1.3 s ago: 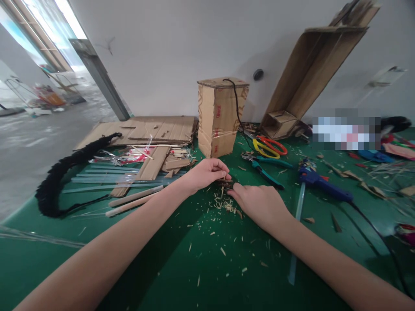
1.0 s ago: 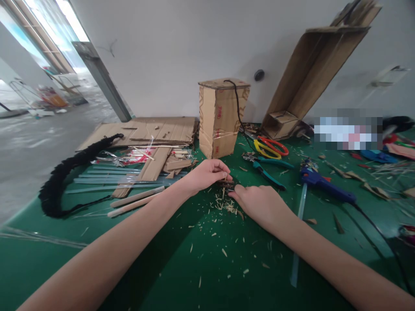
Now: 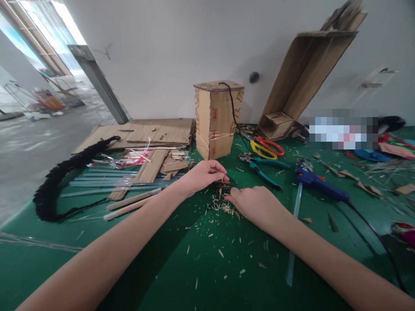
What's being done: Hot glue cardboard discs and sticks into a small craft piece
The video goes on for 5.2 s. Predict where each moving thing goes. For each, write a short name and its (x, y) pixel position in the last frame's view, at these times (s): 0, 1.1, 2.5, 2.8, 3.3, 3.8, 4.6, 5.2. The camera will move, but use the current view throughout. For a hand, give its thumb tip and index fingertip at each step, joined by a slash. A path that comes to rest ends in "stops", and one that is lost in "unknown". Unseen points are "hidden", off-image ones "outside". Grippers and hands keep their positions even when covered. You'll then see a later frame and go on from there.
right hand: (227, 197)/(238, 199) (232, 193)/(241, 197) (231, 195)/(242, 199) (232, 192)/(241, 197) (231, 193)/(240, 196) (231, 195)/(240, 198) (231, 198)/(242, 202) (234, 193)/(242, 194)

